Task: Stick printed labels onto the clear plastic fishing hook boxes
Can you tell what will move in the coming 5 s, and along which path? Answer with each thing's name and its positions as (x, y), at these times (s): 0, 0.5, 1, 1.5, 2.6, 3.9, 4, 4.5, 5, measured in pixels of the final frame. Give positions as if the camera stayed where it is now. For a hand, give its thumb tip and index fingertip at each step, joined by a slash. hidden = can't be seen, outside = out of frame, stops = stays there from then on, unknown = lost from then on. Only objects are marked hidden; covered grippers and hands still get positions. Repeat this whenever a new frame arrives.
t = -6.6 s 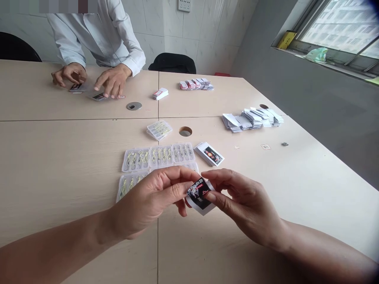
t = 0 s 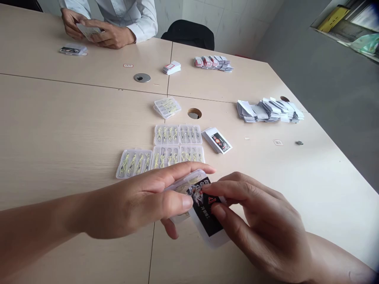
clear plastic fishing hook box: (185, 195) (186, 195) (186, 195) (186, 195) (186, 195) (186, 195) (186, 195) (181, 198) (180, 208)
white label backing paper: (211, 222) (209, 221) (210, 221) (209, 222) (209, 221) (210, 221) (209, 221) (213, 223) (218, 239)
left hand: (204, 193)/(222, 168) (203, 192)/(218, 171) (200, 192)/(216, 173) (200, 193)/(217, 172) (203, 188)/(217, 175) (204, 187)/(222, 177) (204, 187)/(222, 177) (198, 184)/(221, 175) (198, 192)/(230, 183)
right hand: (215, 207)/(200, 196) (213, 209)/(199, 194) (214, 210)/(200, 193) (211, 209)/(197, 192) (213, 209)/(197, 192) (213, 206)/(198, 190) (214, 207)/(199, 190) (218, 201)/(207, 176) (222, 196)/(214, 190)

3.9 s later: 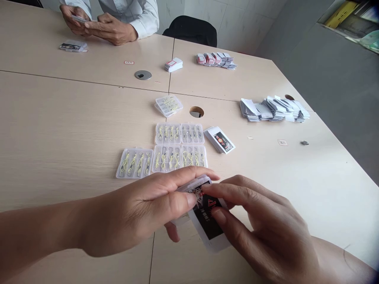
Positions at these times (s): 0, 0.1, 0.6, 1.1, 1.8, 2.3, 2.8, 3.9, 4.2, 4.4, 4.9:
clear plastic fishing hook box: (188, 198) (188, 198) (183, 201) (182, 213) (186, 217) (193, 215) (193, 215) (192, 209) (192, 204) (192, 203) (190, 199)
black printed label: (208, 211) (208, 211) (211, 209) (214, 219) (212, 233) (211, 229) (212, 227) (206, 221) (202, 213) (201, 210) (196, 202)
white label backing paper: (213, 226) (213, 226) (217, 229) (222, 246) (222, 260) (222, 255) (224, 255) (217, 248) (212, 239) (211, 237) (206, 228)
left hand: (207, 190)/(225, 180) (207, 191)/(226, 179) (202, 187)/(225, 178) (202, 197)/(235, 187) (203, 211)/(228, 193) (212, 217)/(241, 194) (216, 214)/(239, 191) (221, 212)/(243, 200) (215, 202)/(238, 192) (213, 200)/(238, 189) (208, 194)/(232, 186)
right hand: (217, 210)/(201, 194) (218, 211)/(202, 194) (222, 205)/(210, 179) (226, 200)/(219, 194) (219, 209)/(214, 206) (214, 208)/(211, 206) (215, 205)/(217, 207) (213, 205)/(216, 208) (215, 202)/(217, 206) (214, 202)/(218, 206) (215, 201)/(216, 200)

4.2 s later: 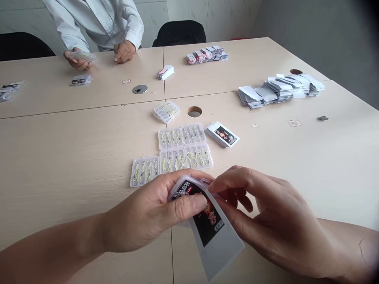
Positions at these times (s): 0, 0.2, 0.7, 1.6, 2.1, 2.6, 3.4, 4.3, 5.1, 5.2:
clear plastic fishing hook box: (189, 203) (189, 201) (187, 198) (185, 199) (185, 200) (184, 198) (182, 195) (181, 191) (180, 195) (180, 195)
black printed label: (201, 210) (199, 208) (194, 200) (190, 197) (189, 198) (189, 196) (187, 193) (182, 188) (181, 191) (182, 192)
white label backing paper: (213, 234) (212, 232) (208, 224) (202, 223) (211, 224) (212, 219) (212, 216) (207, 210) (204, 210) (204, 214)
left hand: (212, 198)/(234, 185) (210, 196)/(232, 182) (204, 191)/(226, 180) (204, 192)/(216, 185) (210, 206)/(219, 190) (210, 199)/(212, 186) (209, 195)/(210, 187) (202, 192)/(205, 180) (203, 206)/(206, 188) (204, 204)/(205, 190)
right hand: (215, 198)/(215, 202) (214, 198)/(216, 201) (215, 197)/(213, 196) (222, 199)/(205, 202) (220, 198)/(206, 203) (224, 198)/(208, 202) (220, 199)/(208, 200) (224, 197)/(211, 200) (220, 198)/(209, 203) (219, 199)/(209, 204)

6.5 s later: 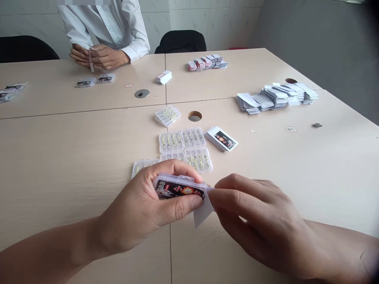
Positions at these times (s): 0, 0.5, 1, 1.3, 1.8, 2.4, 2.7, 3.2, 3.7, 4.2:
clear plastic fishing hook box: (179, 193) (178, 193) (173, 187) (172, 185) (159, 193) hidden hidden hidden hidden (163, 260)
black printed label: (180, 191) (179, 189) (172, 183) (172, 180) (160, 177) hidden hidden hidden hidden (168, 233)
white label backing paper: (204, 208) (202, 204) (204, 196) (203, 195) (206, 209) outside outside outside outside outside
left hand: (203, 199)/(201, 187) (201, 195)/(199, 183) (192, 188)/(189, 178) (193, 183)/(187, 175) (185, 172)/(179, 165) unknown
right hand: (223, 201)/(206, 207) (221, 199)/(208, 203) (223, 199)/(211, 205) (226, 199)/(214, 207) (232, 210)/(213, 218) (243, 263)/(203, 270) (254, 268)/(216, 276) unknown

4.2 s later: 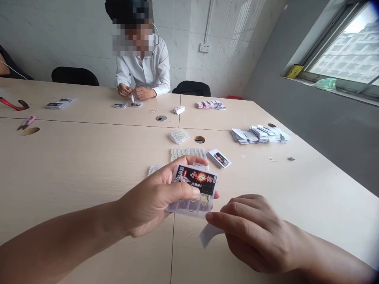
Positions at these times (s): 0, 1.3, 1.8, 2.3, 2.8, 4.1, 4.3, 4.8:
clear plastic fishing hook box: (192, 192) (148, 140) (150, 136) (149, 133) stops
black printed label: (195, 180) (147, 137) (150, 133) (150, 130) stops
white label backing paper: (211, 233) (197, 218) (196, 217) (195, 215) (220, 164) (248, 144) (256, 145) (252, 150)
left hand: (204, 189)/(206, 166) (149, 139)/(148, 129) (149, 136)/(146, 127) (148, 136)/(144, 130) (147, 136)/(143, 129) (146, 132)/(142, 126) (146, 132)/(142, 126) (154, 130)/(150, 120)
right hand: (233, 224)/(210, 222) (204, 209)/(199, 220) (205, 211)/(190, 214) (204, 206)/(189, 210) (221, 162)/(218, 162) (247, 146)/(248, 144) (251, 145)/(254, 142) (230, 152)/(232, 142)

